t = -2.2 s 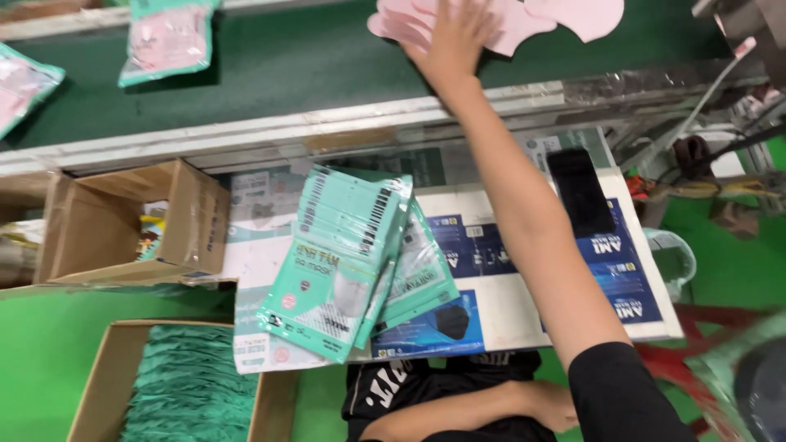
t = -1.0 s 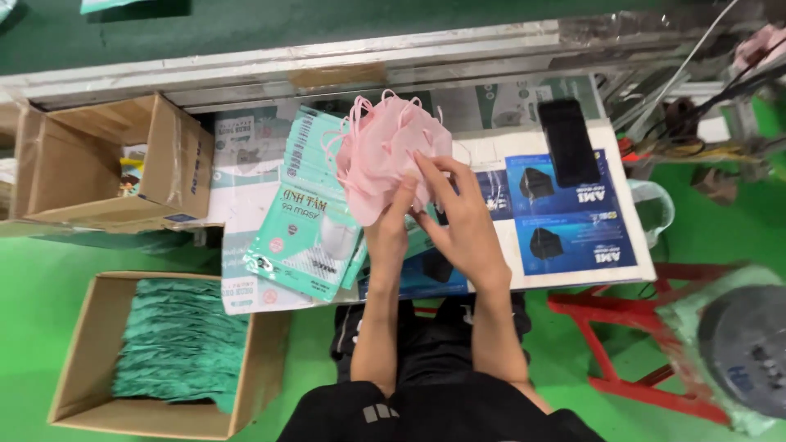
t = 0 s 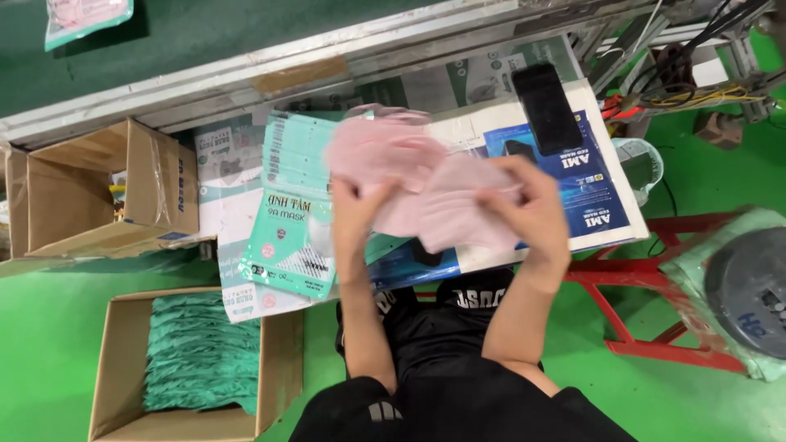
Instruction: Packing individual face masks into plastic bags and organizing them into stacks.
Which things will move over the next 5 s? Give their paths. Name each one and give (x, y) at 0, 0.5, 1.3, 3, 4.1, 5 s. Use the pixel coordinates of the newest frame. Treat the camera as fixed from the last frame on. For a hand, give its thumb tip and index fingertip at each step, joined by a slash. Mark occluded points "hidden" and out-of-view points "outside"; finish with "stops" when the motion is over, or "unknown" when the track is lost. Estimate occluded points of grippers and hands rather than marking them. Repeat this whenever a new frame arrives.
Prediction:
stack of pink masks: (399, 172) (417, 166) (405, 159) (448, 150) (501, 193) (513, 180)
single pink mask: (469, 203) (506, 141) (541, 102) hidden hidden hidden
left hand: (390, 179)/(366, 159) (396, 158)/(388, 135) (391, 162)/(364, 139) (448, 164)/(428, 140) (490, 204)/(470, 144) (490, 205)/(478, 162)
right hand: (479, 194)/(487, 168) (525, 156)/(567, 124) (547, 149)/(544, 125) outside (510, 207)/(524, 174) (514, 203)/(534, 174)

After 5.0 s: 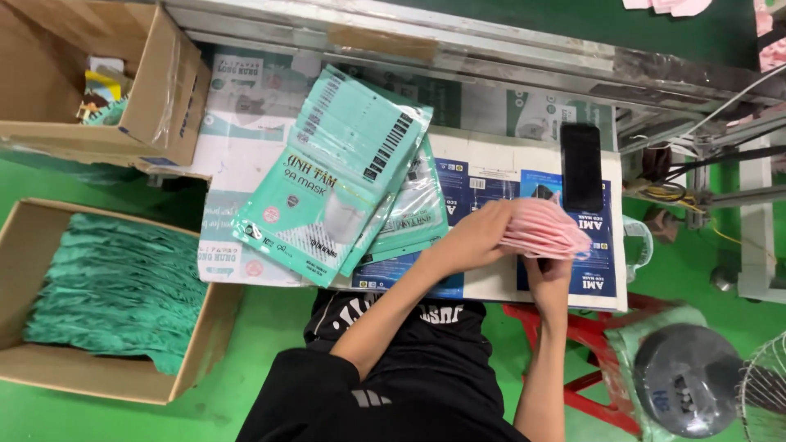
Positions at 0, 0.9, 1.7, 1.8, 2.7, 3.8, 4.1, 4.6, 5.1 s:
stack of pink masks: (543, 230) (533, 203) (356, 134) (363, 130) (521, 194) (539, 278) (487, 324) (483, 353) (533, 310)
single pink mask: hidden hidden (447, 35) (516, 59) hidden hidden hidden hidden hidden
teal plastic mask bag: hidden hidden hidden hidden hidden (416, 202) (418, 196) (497, 264) (474, 246)
left hand: (520, 249)/(523, 204) (511, 239)/(501, 211) (384, 165)/(331, 146) (384, 168)/(333, 156) (480, 233)/(489, 191) (390, 255)/(400, 236) (393, 237)/(401, 224) (460, 258)/(496, 244) (497, 303)/(528, 278)
right hand: (528, 249)/(555, 227) (540, 248)/(559, 225) (468, 55)/(467, 42) (545, 58)/(545, 49) (518, 218)/(572, 169) (532, 298)/(559, 276) (501, 339)/(505, 307) (518, 354)/(506, 329) (529, 325)/(549, 293)

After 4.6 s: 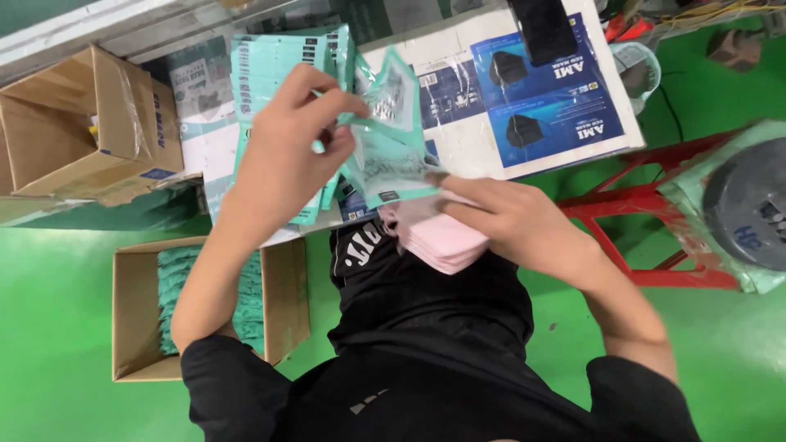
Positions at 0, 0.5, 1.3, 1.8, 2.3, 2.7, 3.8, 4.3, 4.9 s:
stack of pink masks: (440, 233) (499, 178) (429, 214) (405, 223) (376, 171) hidden hidden hidden (237, 108)
teal plastic mask bag: (391, 135) (378, 130) (411, 202) (396, 204) (387, 177) (398, 124) (387, 84) (287, 104) (253, 107)
left hand: (349, 140)/(364, 112) (429, 179)/(435, 140) (451, 250)/(459, 221) (432, 256)/(434, 234) (414, 210)/(410, 193) (393, 146)/(395, 130) (392, 103)/(385, 88) (286, 115)/(271, 104) (226, 120)/(215, 113)
right hand: (479, 225)/(453, 203) (493, 198)/(511, 161) (448, 230)/(449, 209) (444, 242)/(447, 217) (420, 194)/(411, 177) (426, 155)/(417, 131) (421, 117)/(412, 99) (359, 117)/(337, 98) (351, 91)/(349, 69)

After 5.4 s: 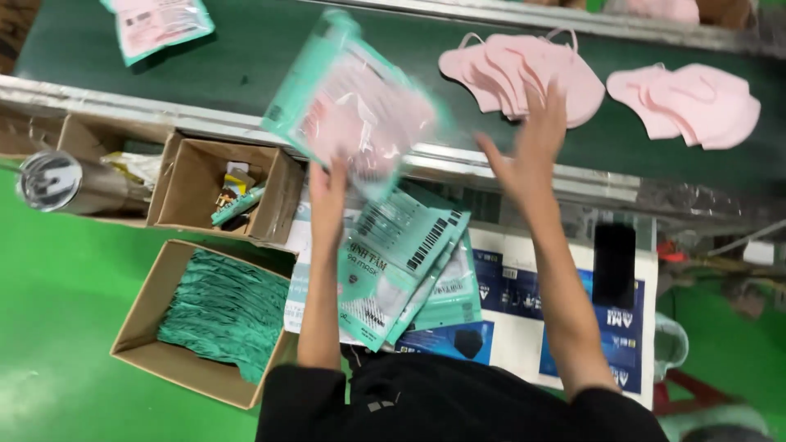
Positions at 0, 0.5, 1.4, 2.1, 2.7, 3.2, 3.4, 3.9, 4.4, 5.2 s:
stack of pink masks: (366, 120) (302, 75) stops
teal plastic mask bag: (356, 108) (377, 76) stops
stack of pink masks: (522, 76) (470, 118) (529, 328) (521, 340) (568, 353) (495, 413) (492, 398) (611, 379) (542, 351) (570, 340)
teal plastic mask bag: hidden hidden (499, 290) (499, 290) (499, 290) (506, 290) (545, 328) (616, 326) (539, 301) (571, 333)
left hand: (346, 163)/(346, 160) (445, 271)/(441, 238) (533, 354)/(547, 310) (507, 356)/(531, 330) (449, 316)/(462, 290) (468, 317)/(483, 307) (512, 358)/(531, 344) (562, 360)/(604, 344) (556, 361)/(571, 333) (569, 408)/(594, 386)
right hand: (476, 138)/(532, 86) (495, 169)/(498, 144) (537, 355)/(587, 314) (522, 359)/(541, 330) (568, 381)/(598, 358) (523, 436)/(513, 402) (541, 414)/(518, 375) (616, 412)/(651, 393) (575, 379)/(567, 353) (567, 374)/(585, 355)

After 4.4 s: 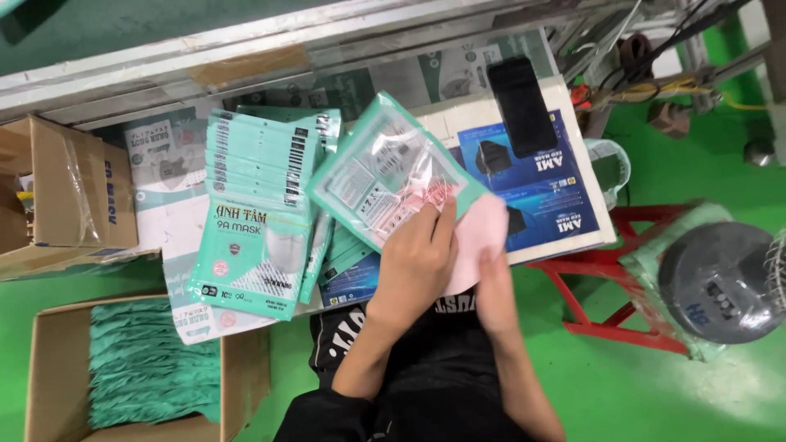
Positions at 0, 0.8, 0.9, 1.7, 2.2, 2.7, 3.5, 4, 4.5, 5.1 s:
stack of pink masks: (467, 236) (470, 211) (454, 197) hidden hidden hidden (423, 145) hidden hidden hidden
teal plastic mask bag: (393, 174) (450, 196) (439, 186) (486, 251) (512, 255) (504, 267) (421, 131) hidden hidden hidden
stack of pink masks: hidden hidden outside outside outside outside hidden hidden (335, 63) (450, 182)
left hand: (452, 233)/(451, 196) (472, 270)/(484, 235) (471, 262)/(485, 230) (474, 245)/(480, 228) (488, 257)/(491, 250) (472, 270)/(468, 265) (332, 209)/(282, 189) (430, 184)/(438, 161) (398, 189)/(367, 156) (448, 218)/(447, 185)
right hand: (496, 245)/(483, 225) (483, 243)/(494, 216) (485, 239)/(498, 216) (513, 264)/(512, 240) (521, 260)/(524, 245) (527, 265)/(527, 247) (458, 150)/(483, 103) unknown

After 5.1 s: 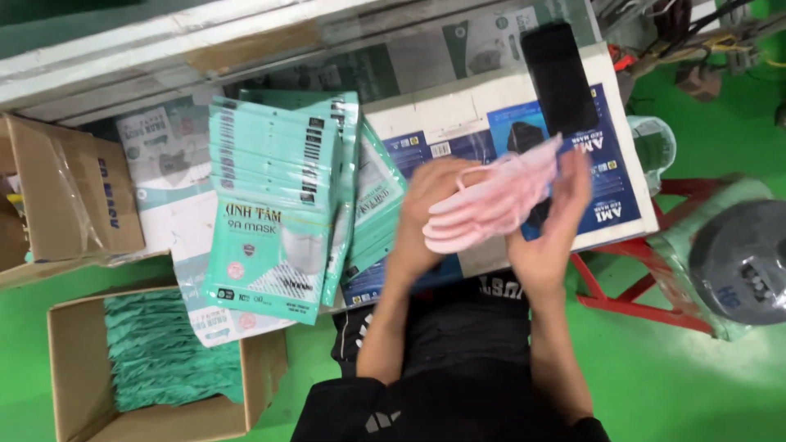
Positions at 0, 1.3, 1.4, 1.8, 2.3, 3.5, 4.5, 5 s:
stack of pink masks: (494, 199) (480, 192) (485, 196) (509, 232) (507, 339) (515, 241) (467, 190) hidden
teal plastic mask bag: (375, 196) (375, 196) (375, 196) (378, 183) (507, 207) (429, 187) (461, 192) (518, 349)
left hand: (479, 222)/(478, 187) (468, 237)/(454, 198) (421, 239)/(407, 207) (353, 232)/(353, 213) (460, 261)/(472, 232) (489, 239)/(496, 211) (507, 271)/(505, 262) (509, 296)/(514, 274)
right hand: (494, 207)/(572, 150) (488, 219)/(490, 187) (483, 220)/(502, 188) (499, 256)/(514, 229) (524, 316)/(491, 287) (528, 242)/(529, 212) (507, 227)/(510, 202) (544, 289)/(543, 272)

